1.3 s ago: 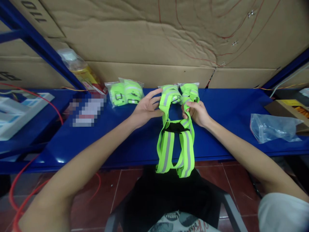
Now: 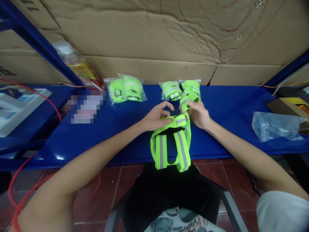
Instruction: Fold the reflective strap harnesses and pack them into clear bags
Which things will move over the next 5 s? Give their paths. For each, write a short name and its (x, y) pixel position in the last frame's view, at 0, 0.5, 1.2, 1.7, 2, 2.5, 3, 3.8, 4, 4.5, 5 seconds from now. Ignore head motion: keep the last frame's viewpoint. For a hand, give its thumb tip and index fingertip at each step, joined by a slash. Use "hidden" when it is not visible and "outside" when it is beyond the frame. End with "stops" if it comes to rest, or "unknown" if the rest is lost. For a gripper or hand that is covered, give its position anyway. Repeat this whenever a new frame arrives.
left hand: (176, 123)/(174, 112) (175, 122)/(168, 118) (179, 126)/(174, 118) (167, 125)/(167, 123) (168, 126)/(165, 123) (171, 125)/(168, 117) (170, 112)/(172, 106) (171, 121)/(171, 113) (171, 129)/(171, 114) (171, 125)/(170, 110) (171, 120)/(170, 112)
right hand: (185, 103)/(185, 113) (180, 119)/(180, 124) (172, 131)/(173, 129) (177, 123)/(173, 113) (175, 127)/(173, 117) (177, 130)/(172, 118) (173, 126)/(170, 107) (173, 128)/(169, 110) (173, 127)/(169, 111) (175, 124)/(173, 115) (174, 123)/(176, 118)

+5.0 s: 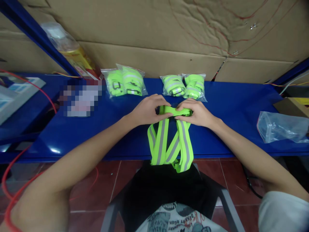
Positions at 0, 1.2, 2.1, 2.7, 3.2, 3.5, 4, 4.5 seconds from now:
neon yellow reflective strap harness: (172, 133) (171, 132) (170, 133) (171, 133) (173, 132) (175, 133) (176, 133) (181, 135)
left hand: (173, 117)/(171, 108) (166, 120)/(168, 113) (166, 112)/(166, 104) (165, 114)/(169, 103) (167, 108)/(170, 102) (169, 108)/(170, 106) (166, 114)/(169, 114) (166, 113)/(165, 105)
right hand: (176, 120)/(178, 114) (178, 127)/(181, 116) (178, 109)/(179, 107) (179, 113)/(180, 108) (181, 111)/(182, 106) (181, 112)/(186, 109) (179, 115)/(180, 102) (180, 116)/(180, 103)

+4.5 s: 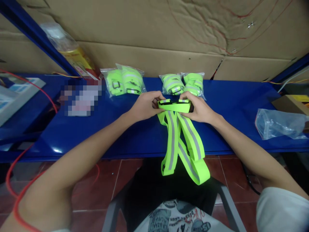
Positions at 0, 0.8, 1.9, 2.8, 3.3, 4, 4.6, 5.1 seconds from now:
neon yellow reflective strap harness: (180, 133) (180, 128) (178, 118) (177, 113) (177, 114) (175, 99) (160, 101) (167, 104)
left hand: (166, 111)/(164, 103) (167, 113)/(167, 105) (170, 115)/(171, 104) (166, 112)/(167, 109) (166, 123)/(168, 118) (172, 104)/(171, 96) (153, 91)/(158, 97) (161, 99)/(166, 94)
right hand: (179, 114)/(179, 101) (183, 114)/(176, 108) (184, 118)/(180, 106) (184, 113)/(186, 105) (183, 123)/(179, 109) (179, 110)/(184, 95) (161, 118)/(161, 103) (170, 119)/(165, 112)

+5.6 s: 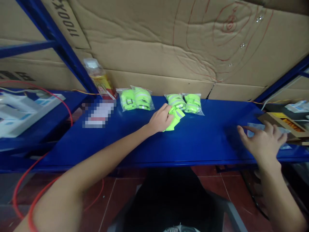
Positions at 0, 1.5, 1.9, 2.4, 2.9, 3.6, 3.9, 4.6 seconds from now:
neon yellow reflective strap harness: (174, 118) (176, 121) (173, 116) (172, 117) (171, 115) (169, 115) (168, 115) (171, 118)
clear plastic bag: (266, 133) (184, 95) (189, 96) (190, 97) (180, 92) (179, 94) (180, 96) (181, 97)
left hand: (169, 114)/(173, 111) (171, 121)/(182, 115) (169, 115)/(177, 109) (170, 115)/(177, 108) (167, 111)/(173, 104) (163, 108)/(168, 99) (163, 109)/(166, 100) (167, 112)/(171, 106)
right hand: (239, 127)/(245, 128) (186, 108)/(182, 106) (184, 112)/(179, 110) (182, 114)/(177, 112) (183, 113)/(183, 104) (182, 113)/(182, 111) (180, 114)/(178, 108) (177, 118)/(180, 106)

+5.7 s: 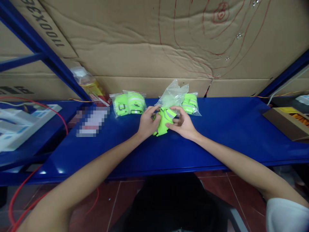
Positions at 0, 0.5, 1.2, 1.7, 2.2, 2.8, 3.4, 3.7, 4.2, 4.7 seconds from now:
neon yellow reflective strap harness: (164, 121) (164, 119) (165, 120) (163, 117) (164, 115) (170, 117) (172, 122) (170, 127) (171, 123) (171, 124)
clear plastic bag: (173, 96) (170, 96) (170, 95) (167, 91) (166, 85) (157, 94) (154, 98) (154, 99) (160, 97) (154, 93)
left hand: (158, 114)/(162, 107) (157, 113)/(160, 105) (159, 113)/(162, 105) (160, 110)/(150, 108) (162, 112)/(159, 99) (164, 113)/(159, 109) (158, 107)/(154, 109) (156, 112)/(152, 113) (159, 117)/(163, 108) (163, 114)/(165, 112)
right hand: (164, 127)/(170, 110) (164, 125)/(170, 108) (164, 126)/(170, 108) (167, 121)/(172, 103) (170, 119)/(174, 99) (171, 113)/(169, 102) (168, 119)/(170, 112) (165, 126)/(167, 117) (166, 122)/(169, 113) (166, 122)/(167, 114)

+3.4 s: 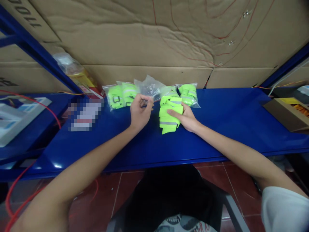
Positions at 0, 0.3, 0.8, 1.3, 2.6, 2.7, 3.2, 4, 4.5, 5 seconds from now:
neon yellow reflective strap harness: (170, 114) (167, 120) (168, 115) (169, 116) (170, 115) (169, 115) (166, 117) (163, 118) (164, 112) (168, 106)
clear plastic bag: (150, 88) (150, 90) (156, 88) (149, 83) (155, 88) (154, 86) (155, 83) (156, 79) (165, 78) (175, 75)
left hand: (154, 99)/(150, 101) (153, 104)/(149, 105) (156, 109)/(160, 100) (159, 106)/(162, 104) (163, 108)/(167, 103) (164, 108)/(168, 105) (167, 107)/(173, 102) (165, 108)/(172, 106) (169, 118)/(178, 112) (169, 116)/(165, 94)
right hand: (166, 111)/(168, 104) (162, 119)/(164, 109) (163, 114)/(167, 105) (163, 114)/(165, 107) (162, 113)/(168, 102) (162, 114)/(167, 103) (162, 117)/(165, 105) (162, 122)/(163, 97) (163, 117)/(164, 96) (165, 107)/(169, 91)

